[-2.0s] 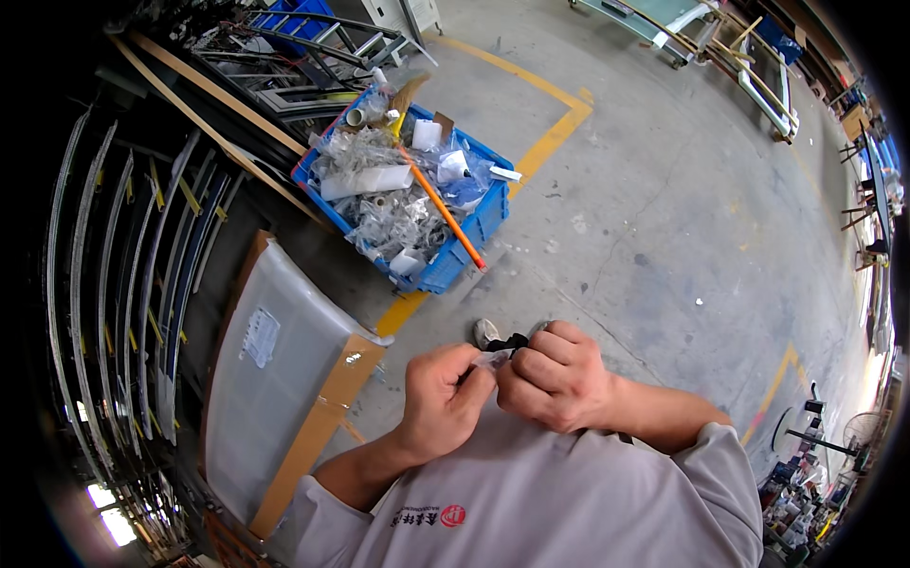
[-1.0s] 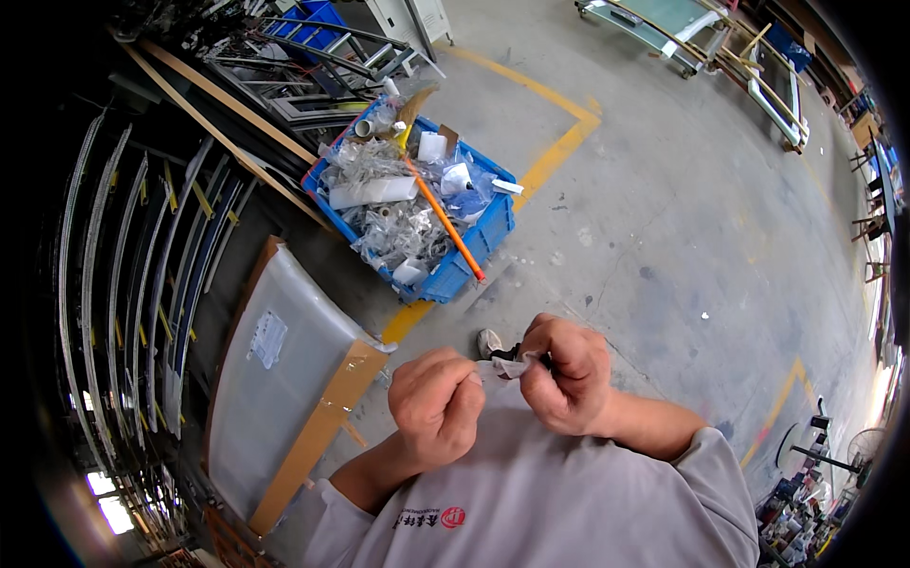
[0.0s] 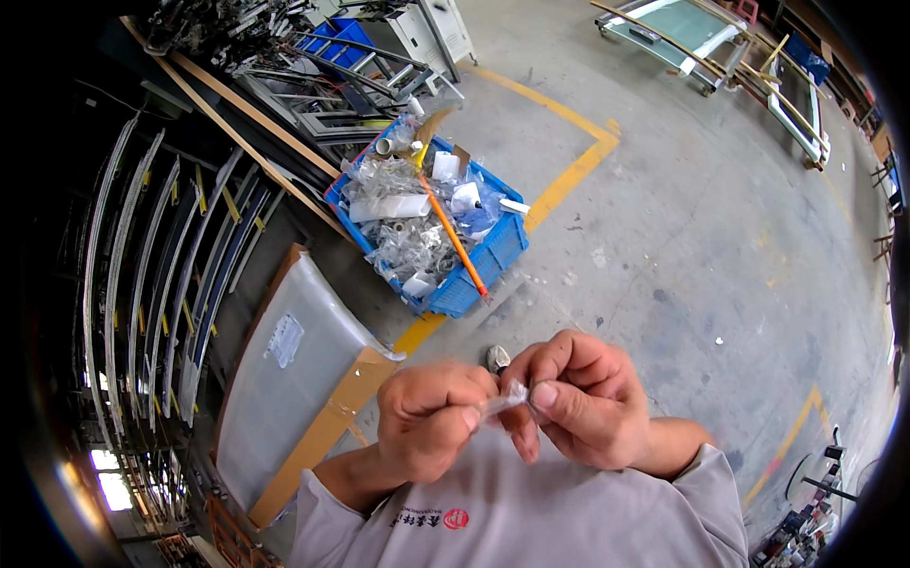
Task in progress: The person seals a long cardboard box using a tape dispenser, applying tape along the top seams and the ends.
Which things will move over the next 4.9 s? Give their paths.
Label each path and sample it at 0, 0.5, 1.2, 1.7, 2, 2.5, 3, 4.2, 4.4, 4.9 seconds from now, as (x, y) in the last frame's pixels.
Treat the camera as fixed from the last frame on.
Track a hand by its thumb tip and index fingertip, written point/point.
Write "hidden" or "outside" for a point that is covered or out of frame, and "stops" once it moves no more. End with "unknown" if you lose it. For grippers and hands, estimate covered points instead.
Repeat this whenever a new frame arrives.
left hand: (470, 413)/(476, 427) outside/(497, 560) (397, 259)/(420, 253) (491, 358)/(486, 361) (499, 420)/(500, 407) (547, 536)/(549, 527) outside outside outside outside
right hand: (547, 391)/(541, 393) outside/(599, 559) (554, 363)/(549, 360) (508, 454)/(515, 446) (499, 530)/(500, 521) outside outside unknown

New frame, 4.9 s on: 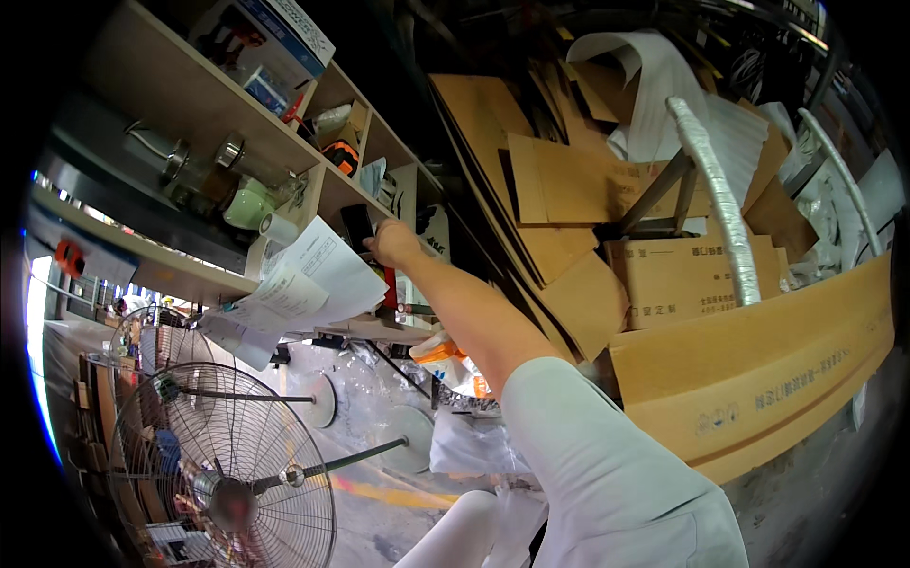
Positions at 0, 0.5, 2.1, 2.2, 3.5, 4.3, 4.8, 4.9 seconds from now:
orange and blue tape dispenser: hidden (351, 268) (796, 541) (796, 540) hidden hidden hidden hidden
long cardboard box: (782, 369) (782, 369) (782, 369) (782, 369) (862, 290) (860, 306) (860, 299) (861, 298)
left hand: (471, 540)/(473, 542) (471, 548)/(474, 550) (755, 532)/(750, 527) (761, 528)/(755, 522) unknown
right hand: (365, 242)/(381, 243) (355, 269)/(355, 269) (797, 546)/(799, 531) (798, 544)/(800, 529) unknown

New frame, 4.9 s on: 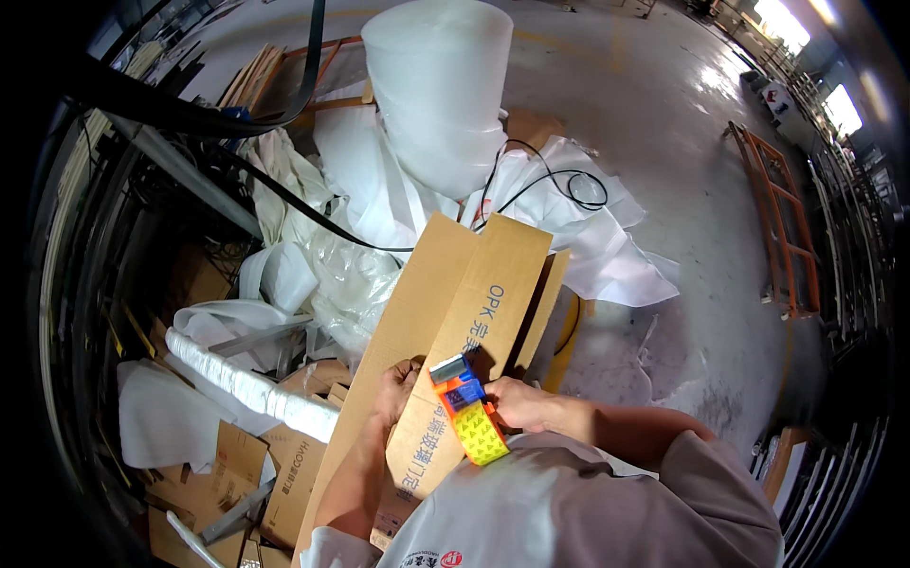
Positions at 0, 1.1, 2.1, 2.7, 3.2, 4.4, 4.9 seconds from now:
orange and blue tape dispenser: (468, 406) (457, 400) (448, 337) (488, 303) (453, 334) (477, 322) (502, 304)
long cardboard box: (422, 419) (430, 400) (455, 398) (453, 384) (448, 406) (477, 293) (485, 269)
left hand: (423, 370)/(426, 379) (392, 372)/(381, 378) (429, 363)/(418, 357) (425, 349)/(420, 363) (418, 347)/(405, 362) (454, 270)/(462, 277) (464, 263)/(472, 261)
right hand: (468, 416)/(463, 413) (459, 401)/(451, 360) (459, 341)/(458, 300) (495, 319)/(493, 296) (467, 344)/(488, 306) (476, 313)/(480, 289) (487, 303)/(488, 272)

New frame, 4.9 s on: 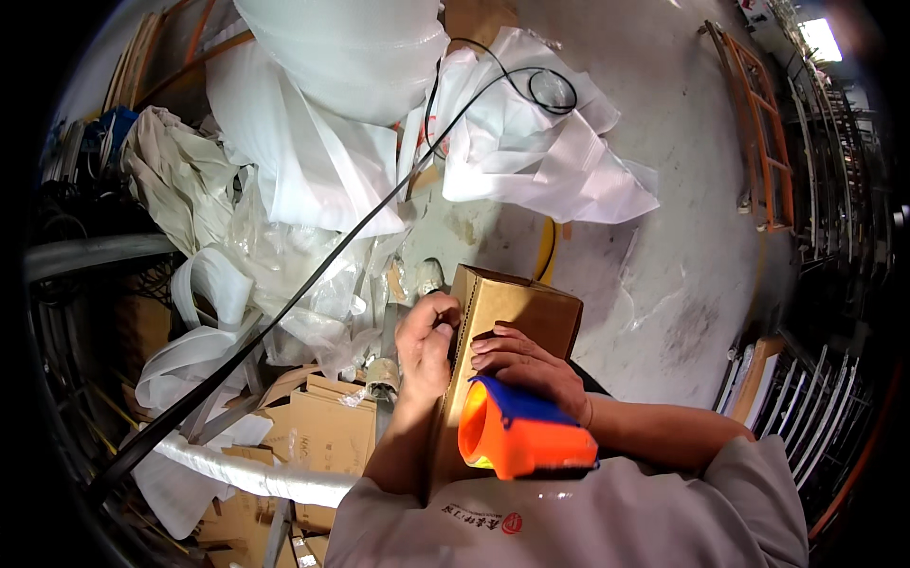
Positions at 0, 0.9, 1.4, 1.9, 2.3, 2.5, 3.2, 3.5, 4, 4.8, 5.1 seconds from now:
orange and blue tape dispenser: (523, 433) (542, 371) (550, 378) (564, 399) (559, 403) (543, 394) (539, 390) (554, 379) (559, 384) (583, 383) (531, 363)
long cardboard box: (491, 383) (465, 408) (465, 408) (465, 408) (465, 408) (465, 408) (521, 383) (512, 387) (492, 390) (480, 414) (482, 413)
left hand: (443, 328)/(453, 315) (466, 357)/(479, 358) (486, 380)/(502, 367) (515, 392)/(529, 381) (518, 395)/(527, 395) (441, 364)/(448, 367) (496, 319)/(507, 313) (497, 330)/(510, 329) (477, 344)/(460, 309) (511, 417)/(495, 376) (503, 414)/(493, 380)
right hand: (498, 419)/(494, 378) (576, 395)/(550, 354) (574, 407)/(553, 377) (577, 424)/(577, 385) (569, 438)/(560, 404) (570, 438)/(533, 402) (584, 448)/(539, 393) (592, 428)/(550, 380) (593, 422)/(553, 377) (599, 408)/(584, 388) (546, 379)/(538, 376)

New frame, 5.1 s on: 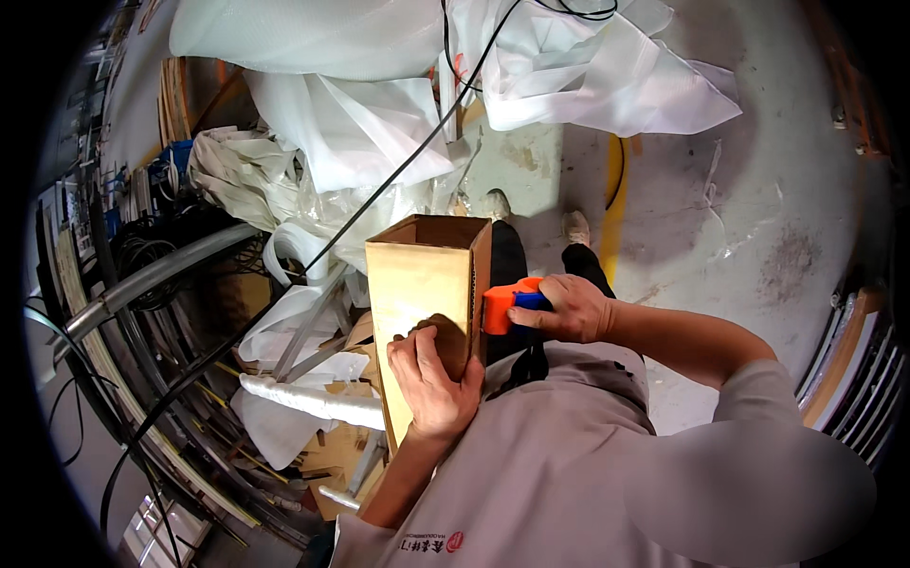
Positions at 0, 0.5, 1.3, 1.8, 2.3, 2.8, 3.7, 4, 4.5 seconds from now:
orange and blue tape dispenser: (515, 305) (527, 281) (422, 257) (352, 270) (400, 342) (380, 328) (516, 281) (575, 290) (510, 318)
long cardboard box: (427, 355) (430, 340) (430, 340) (430, 340) (430, 340) (416, 456) (427, 391) (434, 393) (418, 455)
left hand: (468, 357)/(433, 325) (379, 299)/(386, 278) (399, 276)/(404, 273) (343, 300)/(343, 293) (459, 385)/(457, 375) (492, 345)/(438, 329) (464, 304)/(422, 297) (462, 301)/(423, 291) (451, 314)/(426, 297)
right hand: (541, 322)/(511, 321) (536, 307)/(509, 279) (424, 280)/(418, 247) (439, 265)/(437, 247) (481, 256)/(485, 217) (409, 348)/(366, 296) (543, 302)/(501, 281) (555, 291)/(544, 278) (526, 330)/(516, 299)

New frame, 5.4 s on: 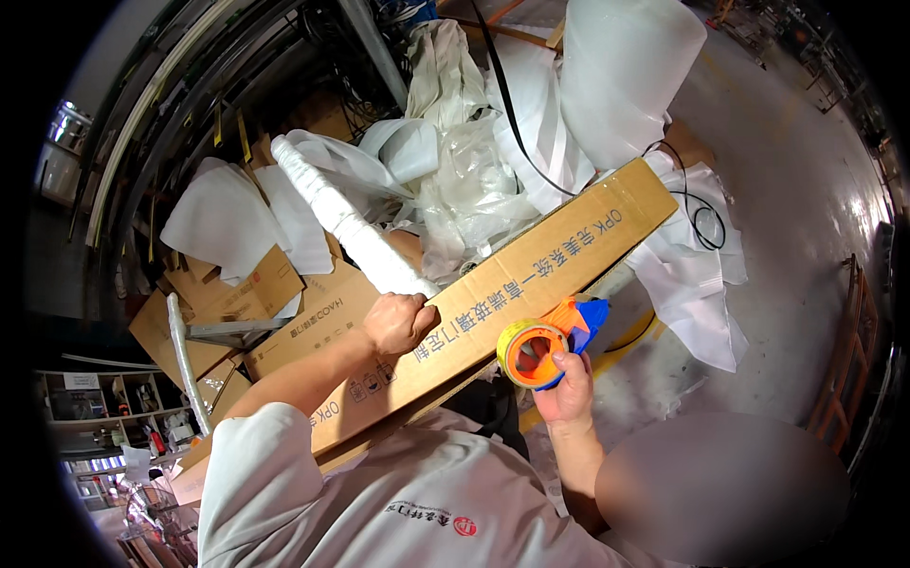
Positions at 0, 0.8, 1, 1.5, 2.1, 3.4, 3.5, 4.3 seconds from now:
orange and blue tape dispenser: (550, 344) (532, 333) (527, 331) (536, 329) (543, 330) (362, 327) (362, 331) (411, 410)
long cardboard box: (419, 348) (468, 357) (459, 364) (430, 367) (443, 359) (387, 382) stops
left hand: (427, 323)/(422, 320) (433, 365)/(433, 321) (434, 372)/(422, 326) (425, 346)/(431, 319) (433, 339)/(452, 316) (374, 284)/(374, 300) (385, 296)/(385, 311) (451, 363)/(453, 373)
right hand: (557, 355)/(554, 317) (526, 339)/(540, 322) (517, 335)/(532, 319) (527, 336)/(541, 317) (539, 343)/(555, 324) (361, 362)/(356, 306) (360, 364)/(359, 311) (403, 445)/(412, 394)

